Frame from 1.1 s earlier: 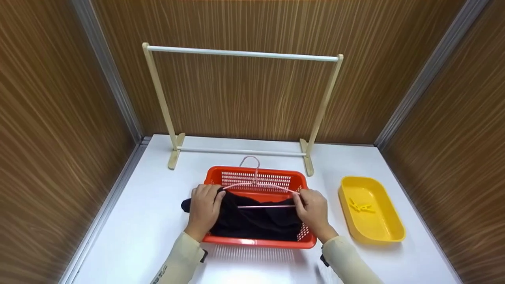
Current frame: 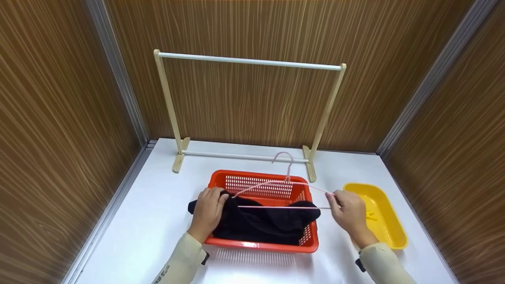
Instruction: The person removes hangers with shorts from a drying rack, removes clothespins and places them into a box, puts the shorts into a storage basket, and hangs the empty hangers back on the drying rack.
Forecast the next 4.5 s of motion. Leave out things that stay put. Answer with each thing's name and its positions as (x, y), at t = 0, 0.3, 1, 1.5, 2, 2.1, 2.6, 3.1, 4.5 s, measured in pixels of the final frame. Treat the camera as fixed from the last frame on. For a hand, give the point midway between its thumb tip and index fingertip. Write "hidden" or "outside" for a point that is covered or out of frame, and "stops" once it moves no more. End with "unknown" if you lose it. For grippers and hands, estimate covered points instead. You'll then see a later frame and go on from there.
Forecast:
pink wire hanger: (285, 190) (297, 185) (288, 163) (260, 176) stops
right hand: (333, 196) (351, 195) (337, 184) (305, 187) stops

